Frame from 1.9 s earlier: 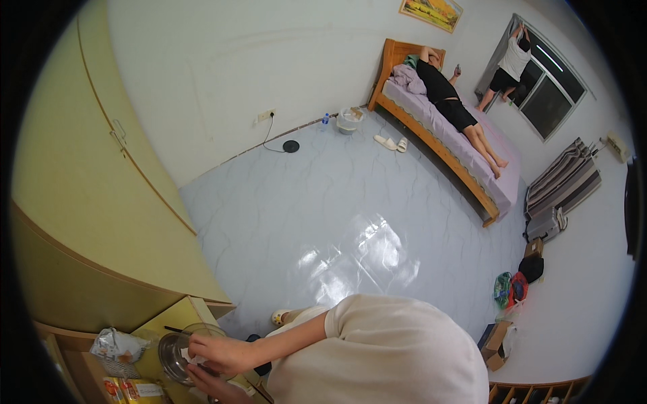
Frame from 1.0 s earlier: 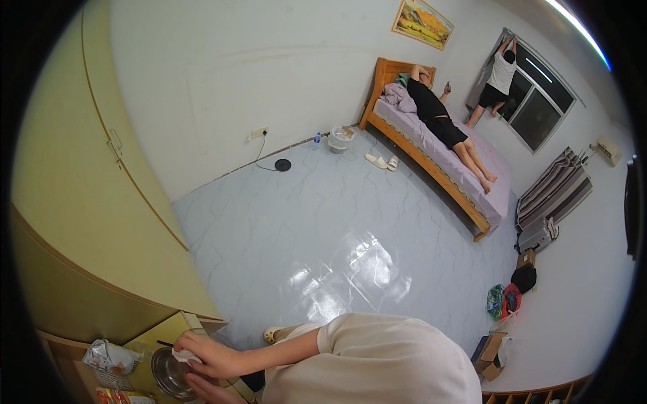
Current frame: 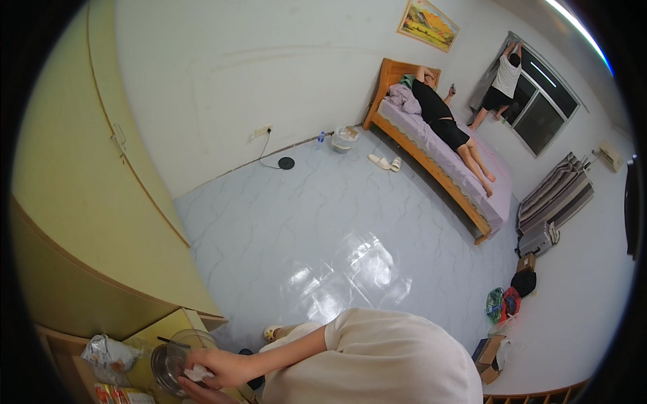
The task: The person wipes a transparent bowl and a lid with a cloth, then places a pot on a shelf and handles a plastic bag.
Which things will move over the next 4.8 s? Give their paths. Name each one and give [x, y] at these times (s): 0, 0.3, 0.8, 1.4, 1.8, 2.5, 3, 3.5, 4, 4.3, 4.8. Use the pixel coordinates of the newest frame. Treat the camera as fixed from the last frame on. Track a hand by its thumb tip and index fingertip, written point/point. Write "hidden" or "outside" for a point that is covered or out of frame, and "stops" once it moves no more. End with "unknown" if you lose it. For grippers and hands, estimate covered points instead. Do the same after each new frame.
transparent round lid: [192, 356] [185, 362] [189, 355] [199, 368] [215, 362] [211, 358] [204, 359] [212, 358] [227, 380] [233, 400] [233, 396]
crumpled white tissue: [197, 373] [186, 367] [167, 380] [164, 359] [171, 351] [185, 376] [196, 388] [195, 370] [189, 333] [156, 351] [156, 351]
left hand: [177, 370]/[175, 360] [183, 381]/[183, 364] [178, 386]/[175, 363] [179, 388]/[182, 367] [178, 383]/[191, 367] [178, 375]/[198, 376] [170, 377]/[184, 369] [176, 375]/[193, 374] [210, 403]/[223, 400] outside outside
right hand: [210, 381]/[192, 372] [203, 374]/[184, 362] [192, 369]/[174, 362] [178, 346]/[165, 343] [181, 339]/[173, 334] [198, 364]/[183, 354] [211, 377]/[202, 371] [213, 347]/[199, 344] [195, 330]/[191, 325] [192, 359]/[198, 361] [223, 378]/[216, 379]

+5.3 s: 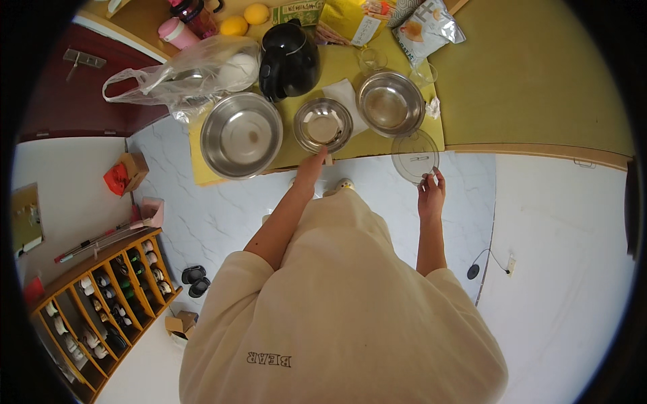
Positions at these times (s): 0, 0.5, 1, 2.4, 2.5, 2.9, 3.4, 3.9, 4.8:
transparent round lid: [416, 157] [386, 144] [334, 135] hidden hidden hidden hidden hidden hidden
crumpled white tissue: [434, 107] [434, 107] [434, 107] [324, 118] [316, 121] [287, 170] [322, 134] [304, 196] [314, 141]
white steel-lined pot with handle: [323, 125] [300, 121] [279, 109] [317, 152] [318, 149] [313, 135] [310, 152] [310, 146] [306, 148]
left hand: [324, 149]/[329, 164] [290, 153]/[298, 165] [241, 150]/[253, 148] [262, 125]/[256, 156] [265, 123]/[259, 156] [253, 130]/[253, 155] [256, 131]/[251, 153] [248, 130]/[242, 157] [243, 129]/[239, 158]
right hand: [430, 175]/[434, 169] [406, 153]/[411, 143] [352, 145]/[356, 138] [354, 128]/[342, 109] [340, 131]/[323, 123] [291, 182]/[291, 167] [344, 147]/[333, 140] [325, 195]/[320, 190] [336, 154]/[324, 143]

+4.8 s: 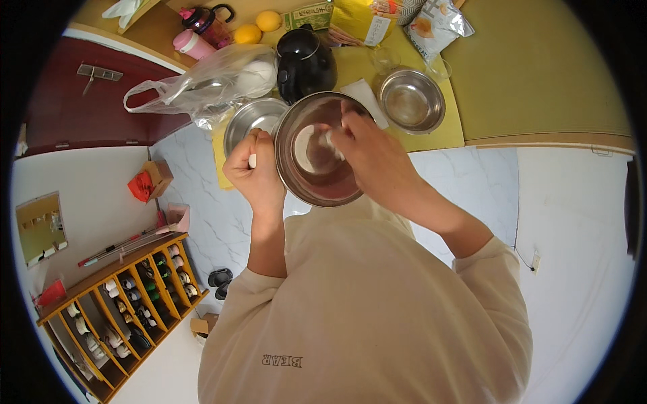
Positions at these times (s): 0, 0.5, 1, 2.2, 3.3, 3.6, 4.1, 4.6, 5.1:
transparent round lid: hidden hidden [369, 125] [369, 125] [288, 142] [273, 159] [262, 160] [291, 163] [337, 143]
crumpled white tissue: [333, 141] [336, 122] [335, 209] [443, 129] stops
white steel-lined pot with handle: [326, 148] [336, 155] [342, 164] [285, 154] [295, 152] [302, 151] [301, 148] [318, 152] [338, 140]
left hand: [264, 133]/[262, 160] [276, 129]/[279, 156] [287, 129]/[284, 153] [229, 163]/[246, 167] [241, 154]/[255, 173] [249, 142]/[266, 160] [266, 143]/[255, 174] [269, 145]/[257, 177] [284, 117]/[261, 158]
right hand: [356, 153]/[343, 143] [357, 154]/[354, 143] [362, 213]/[365, 211] [443, 134]/[446, 127] [344, 134]/[338, 123] [329, 147]/[320, 139] [328, 138]/[315, 107] [361, 92]/[339, 96] [368, 77]/[348, 81]

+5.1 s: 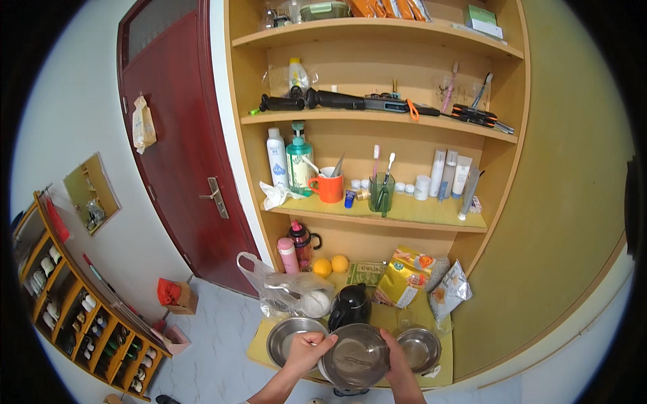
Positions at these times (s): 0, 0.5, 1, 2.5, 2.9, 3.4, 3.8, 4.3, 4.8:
transparent round lid: [356, 355] [382, 309] outside outside hidden hidden hidden hidden hidden
white steel-lined pot with handle: [354, 360] [375, 317] [296, 9] outside outside [334, 2] hidden hidden hidden
left hand: [332, 337]/[310, 351] [329, 317]/[332, 318] [240, 8]/[248, 16] outside outside outside unknown
right hand: [384, 330]/[372, 330] [419, 303]/[393, 302] [416, 324]/[405, 317] [410, 342]/[403, 345] [410, 340]/[404, 345] [410, 349]/[404, 350] [405, 356]/[398, 353] [402, 375]/[394, 373] [394, 381]/[386, 380]

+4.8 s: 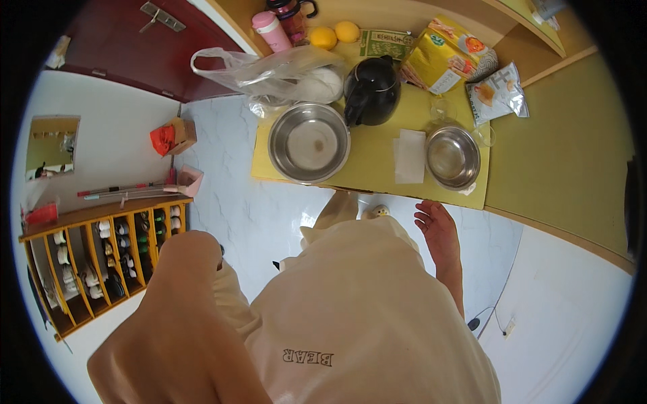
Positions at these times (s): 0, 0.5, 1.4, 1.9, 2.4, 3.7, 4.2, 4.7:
clear plastic bag: [283, 79] [283, 79] [283, 79] [283, 79] [283, 79] [268, 82] [292, 84] [266, 81]
right hand: [436, 207]/[425, 203] [418, 197]/[408, 194] [396, 199]/[390, 196] [410, 203]/[404, 201] [402, 189]/[396, 187] [301, 79]/[303, 60] [304, 87]/[309, 71] [300, 86]/[301, 66]

